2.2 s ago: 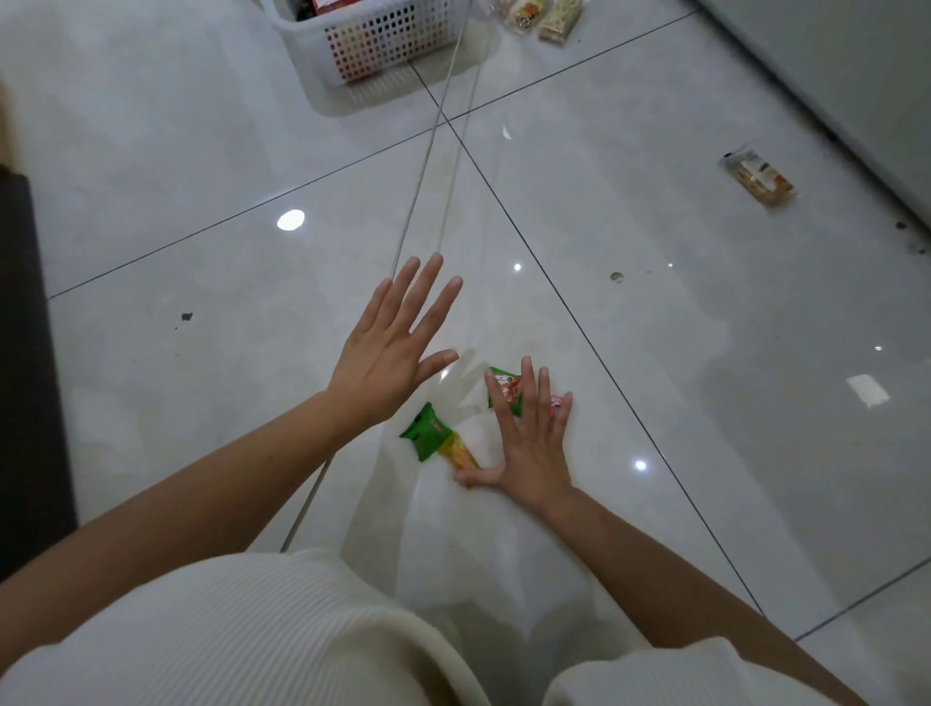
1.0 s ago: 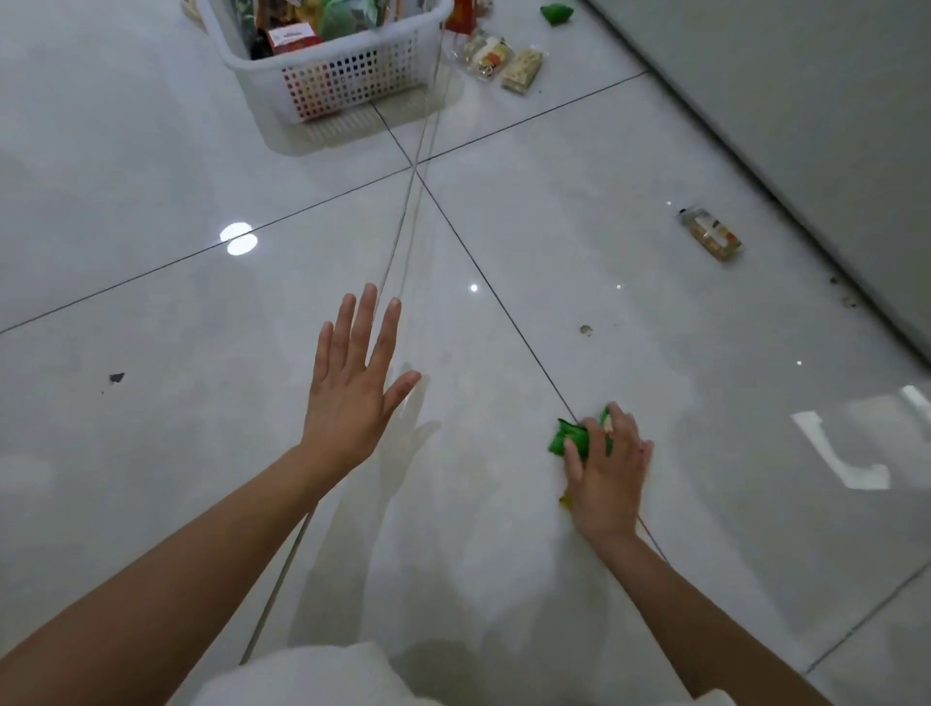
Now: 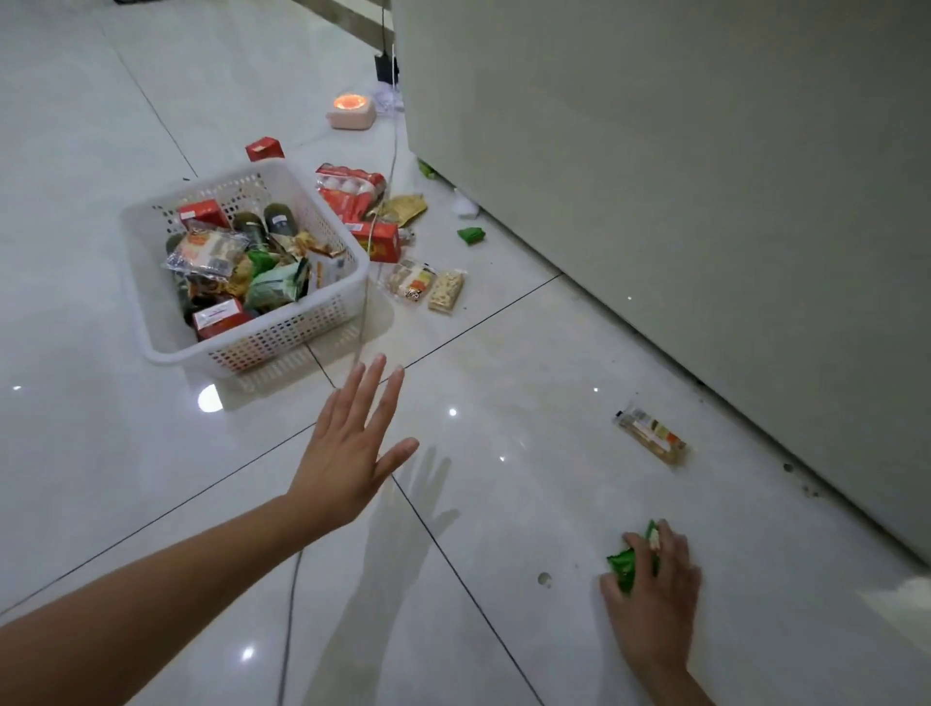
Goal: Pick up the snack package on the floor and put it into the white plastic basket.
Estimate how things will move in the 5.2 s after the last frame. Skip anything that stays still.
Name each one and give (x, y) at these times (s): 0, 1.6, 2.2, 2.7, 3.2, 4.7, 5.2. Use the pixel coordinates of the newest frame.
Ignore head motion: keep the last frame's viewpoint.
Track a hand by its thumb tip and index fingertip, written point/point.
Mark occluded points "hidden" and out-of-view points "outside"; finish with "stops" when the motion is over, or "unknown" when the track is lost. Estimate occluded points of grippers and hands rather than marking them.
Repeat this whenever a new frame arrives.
small green packet: (624, 566) (641, 607) (839, 395) hidden hidden hidden hidden
clear-wrapped biscuit packet: (652, 435) (584, 441) (202, 29) hidden hidden (183, 246) (183, 246)
left hand: (416, 440)/(397, 366) (559, 441)/(566, 423) (168, 15)/outside unknown
right hand: (614, 579)/(633, 547) (624, 581)/(629, 587) outside unknown

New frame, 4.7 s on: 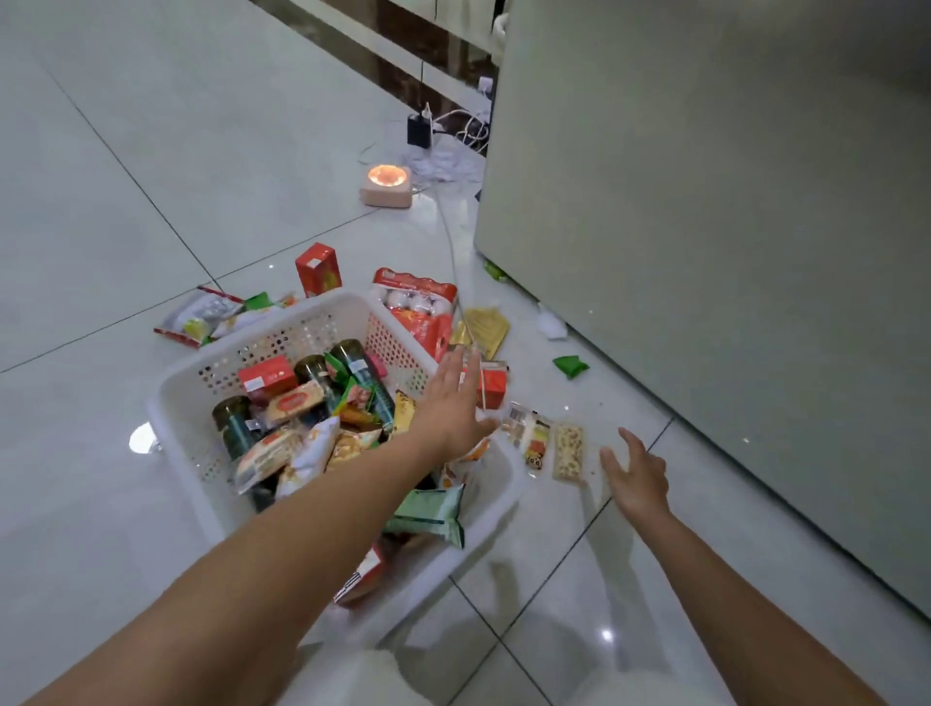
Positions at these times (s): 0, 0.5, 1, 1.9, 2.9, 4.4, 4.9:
clear snack packet with yellow label: (529, 437) (532, 444) (525, 432) (337, 359) hidden (253, 444) (253, 444)
wrapped nut bar: (569, 451) (569, 451) (567, 445) (536, 374) (360, 385) stops
red box with yellow oval: (489, 384) (489, 384) (489, 384) (489, 384) (489, 384) (480, 390) (476, 350)
small clear and orange snack packet: hidden (469, 368) (469, 368) (469, 368) (469, 368) (539, 366) (534, 362)
white power cable: (463, 313) (463, 313) (463, 313) (463, 313) (474, 344) (519, 329) (510, 311)
left hand: (500, 412)/(473, 343) (554, 441)/(527, 421) (528, 436)/(497, 413) (351, 364)/(342, 370) (366, 343)/(331, 297) (459, 390)/(459, 363) (455, 344)/(455, 325)
right hand: (602, 447)/(618, 431) (565, 444)/(591, 455) (561, 445)/(584, 449) (533, 374)/(545, 369) (484, 349)/(479, 342) (501, 368)/(490, 355) (503, 349)/(507, 338)

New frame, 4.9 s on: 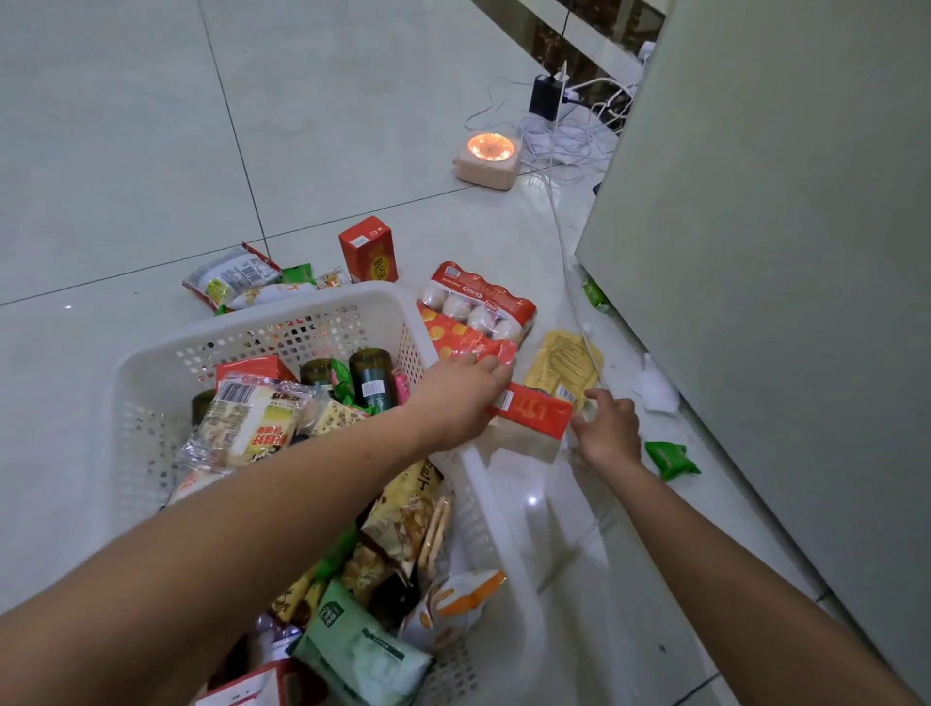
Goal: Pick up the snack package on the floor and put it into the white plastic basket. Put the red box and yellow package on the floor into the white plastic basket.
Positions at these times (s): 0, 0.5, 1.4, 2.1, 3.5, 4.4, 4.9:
white plastic basket: (320, 517) (320, 517) (320, 517) (259, 568) (151, 506) stops
red box with yellow oval: (532, 409) (290, 361) (142, 432) stops
yellow pouch: (564, 367) (561, 378) (185, 523) stops
red snack bag with yellow circles: (465, 344) (465, 344) (465, 344) (465, 344) (465, 344) (449, 377) (297, 283)
red-wrapped pack of small bottles: (479, 301) (479, 301) (479, 301) (479, 301) (479, 301) (500, 323) (487, 275)
white power cable: (596, 371) (570, 350) stops
left hand: (501, 398)/(510, 370) (274, 343)/(251, 380) (224, 347)/(177, 309) (64, 471)/(67, 490) (408, 340)/(354, 285) (445, 368)/(400, 323) (292, 275)/(254, 238)
right hand: (575, 410)/(586, 395) (551, 414)/(550, 395) (507, 380)/(502, 349) (443, 442)/(446, 468) (498, 307)/(526, 275) (500, 367)/(516, 355) (487, 300)/(499, 294)

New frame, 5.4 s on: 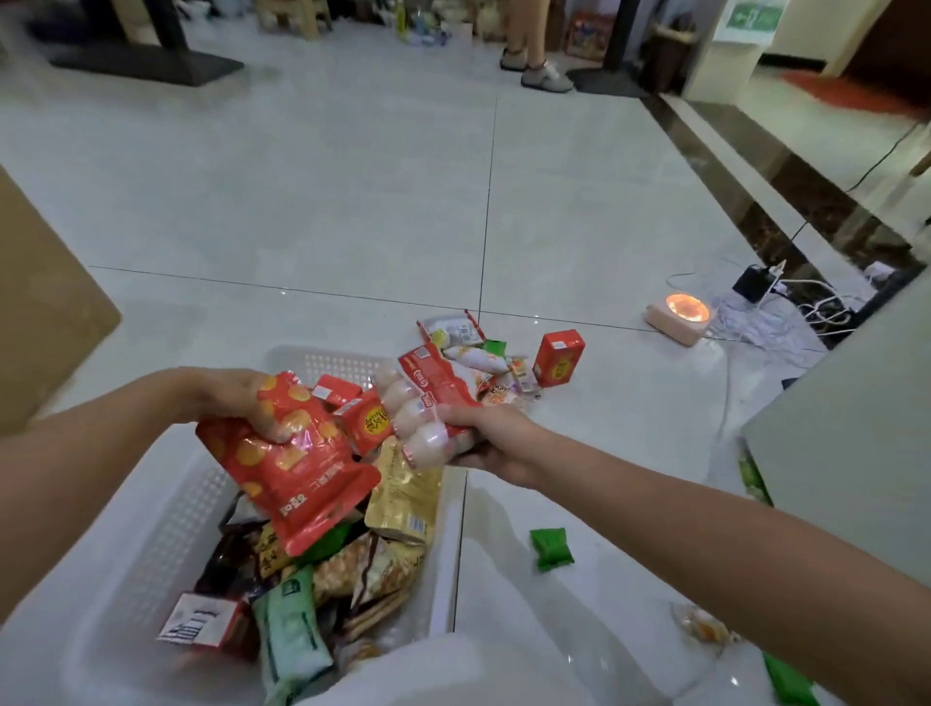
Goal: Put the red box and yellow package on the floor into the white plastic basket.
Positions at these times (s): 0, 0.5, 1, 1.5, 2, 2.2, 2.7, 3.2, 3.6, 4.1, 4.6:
red snack bag with yellow circles: (288, 459) (305, 500) stops
red-wrapped pack of small bottles: (429, 405) (432, 453) stops
small green packet: (788, 680) (788, 680) (788, 680) (756, 629) (669, 564) (681, 558) (711, 544) (739, 531) (725, 503) (715, 507) (742, 548)
small green packet: (551, 549) (551, 549) (551, 549) (551, 549) (551, 549) (551, 549) (540, 573) hidden hidden hidden hidden
light green snack packet: (752, 477) (752, 477) (752, 477) (752, 477) (752, 477) (752, 477) (752, 477) (752, 477) (752, 477) (736, 488) hidden
left hand: (286, 453)/(291, 433) (437, 378)/(411, 332) (637, 500)/(618, 439) (591, 502)/(566, 447) (556, 479)/(531, 430) (557, 478)/(532, 428) (551, 478)/(530, 427) (591, 488)/(571, 434) (596, 483)/(576, 431) (589, 486)/(569, 436) (589, 505)/(572, 450)
right hand: (430, 417)/(432, 423) (620, 437)/(624, 445) (801, 634)/(812, 623) (737, 621)/(774, 608) (647, 564)/(663, 539) (541, 560)/(550, 532) (537, 615)/(531, 577) (737, 542)/(743, 508) (726, 512)/(744, 474) (712, 519)/(747, 479) (739, 560)/(740, 546)

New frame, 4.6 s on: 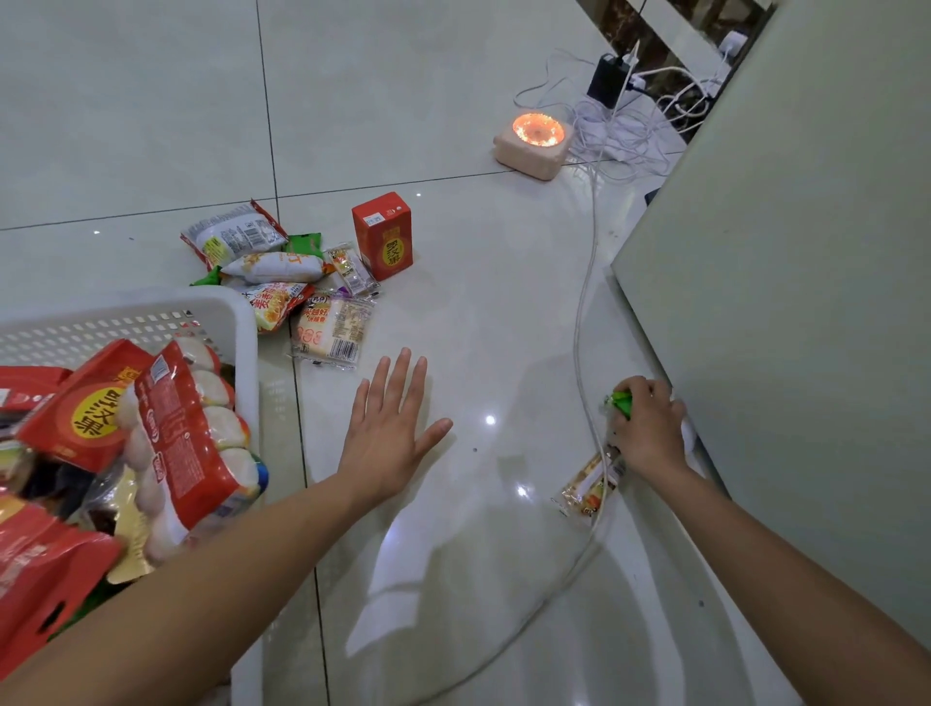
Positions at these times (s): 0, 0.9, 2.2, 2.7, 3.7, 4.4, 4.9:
small clear and orange snack packet: (589, 486) (589, 486) (445, 358) (286, 395) hidden hidden hidden
small green packet: (623, 400) (557, 453) (574, 452) (155, 290) (91, 489) stops
left hand: (446, 418)/(416, 356) (450, 446)/(416, 369) (459, 392)/(451, 360) outside unknown
right hand: (622, 412)/(622, 397) (560, 461)/(555, 443) (551, 464)/(562, 453) (108, 327)/(123, 285) unknown

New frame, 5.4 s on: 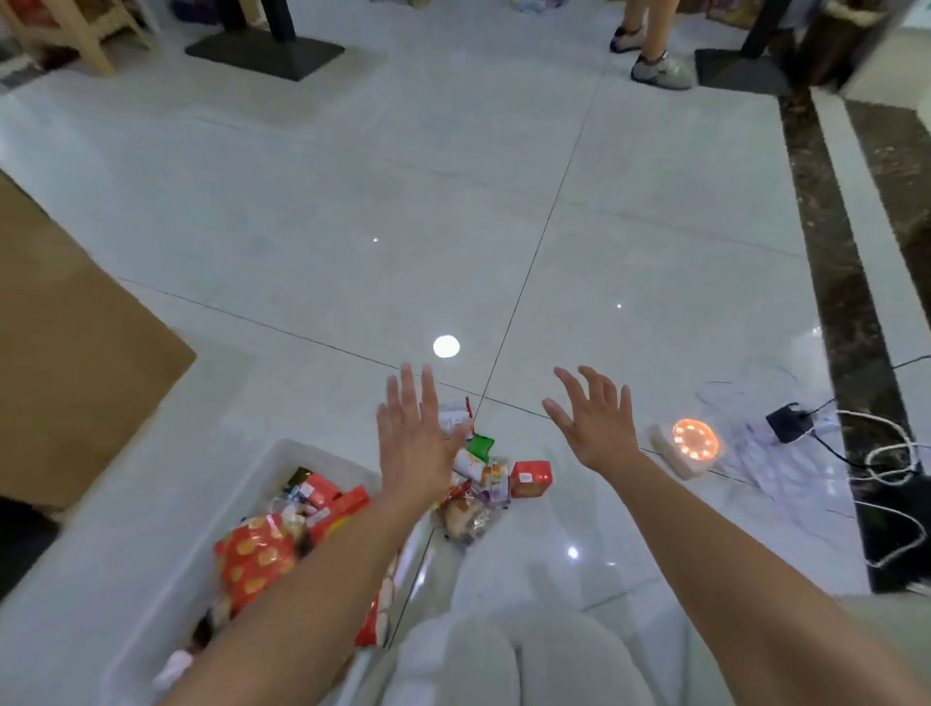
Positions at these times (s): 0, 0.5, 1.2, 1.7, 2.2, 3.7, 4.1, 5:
red box with yellow oval: (531, 477) (528, 482) (532, 492) (514, 453) (327, 537) (334, 533) stops
clear rice cracker packet: (468, 518) (468, 518) (475, 513) (400, 421) (237, 548) (223, 547) stops
white and red chips bag: (439, 483) (439, 483) (439, 483) (439, 483) hidden (451, 490) (446, 466) (204, 669)
white and orange snack packet: (468, 464) (468, 464) (468, 464) (468, 464) (468, 464) (457, 456) (475, 441) (300, 517)
left hand: (471, 416)/(423, 366) (487, 531)/(460, 482) (466, 526)/(475, 492) (382, 456)/(395, 424) (271, 558)/(245, 527) (448, 491)/(428, 466) (448, 477)/(431, 444) (213, 682)/(198, 658)
right hand: (552, 398)/(559, 371) (530, 510)/(533, 459) (530, 508)/(544, 485) (506, 449)/(528, 447) (316, 526)/(338, 525) (462, 479)/(478, 454) (476, 461)/(493, 441) (309, 534)/(318, 491)

